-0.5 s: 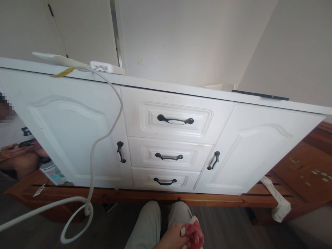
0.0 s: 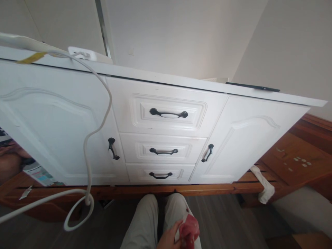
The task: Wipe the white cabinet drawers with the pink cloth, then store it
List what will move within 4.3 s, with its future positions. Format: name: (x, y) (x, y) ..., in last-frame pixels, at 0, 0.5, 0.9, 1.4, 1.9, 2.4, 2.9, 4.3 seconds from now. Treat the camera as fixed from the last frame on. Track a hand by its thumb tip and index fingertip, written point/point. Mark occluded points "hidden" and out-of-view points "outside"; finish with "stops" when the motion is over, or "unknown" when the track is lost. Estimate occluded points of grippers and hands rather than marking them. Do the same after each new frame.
pink cloth with white trim: (189, 230) (176, 232) (167, 225) (178, 216) (182, 209) (173, 209) (166, 225) (163, 230)
left hand: (181, 243)/(184, 221) (165, 235)/(162, 228) (164, 225)/(163, 200) (176, 211)/(174, 189) (177, 210)/(178, 186) (151, 199)/(153, 193) (145, 197)/(147, 197) (161, 215)/(166, 206)

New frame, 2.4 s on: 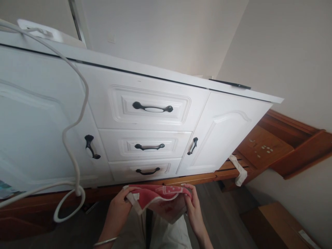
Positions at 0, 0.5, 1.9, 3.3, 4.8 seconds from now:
pink cloth with white trim: (160, 201) (153, 217) (149, 221) (161, 191) (170, 218)
left hand: (137, 195)/(139, 188) (130, 193)/(133, 194) (147, 207)/(152, 199) (150, 179)/(154, 178) (159, 209)/(160, 214)
right hand: (186, 193)/(184, 187) (179, 192)/(177, 184) (152, 204)/(153, 204) (183, 176)/(179, 175) (183, 212)/(179, 219)

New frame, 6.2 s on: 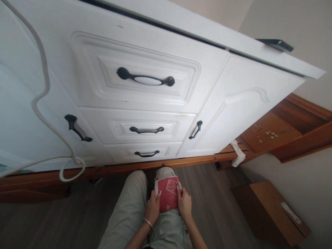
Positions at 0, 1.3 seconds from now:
pink cloth with white trim: (168, 194) (165, 208)
left hand: (158, 193)/(158, 192) (163, 200)/(172, 182)
right hand: (179, 188)/(179, 195) (174, 200)/(174, 172)

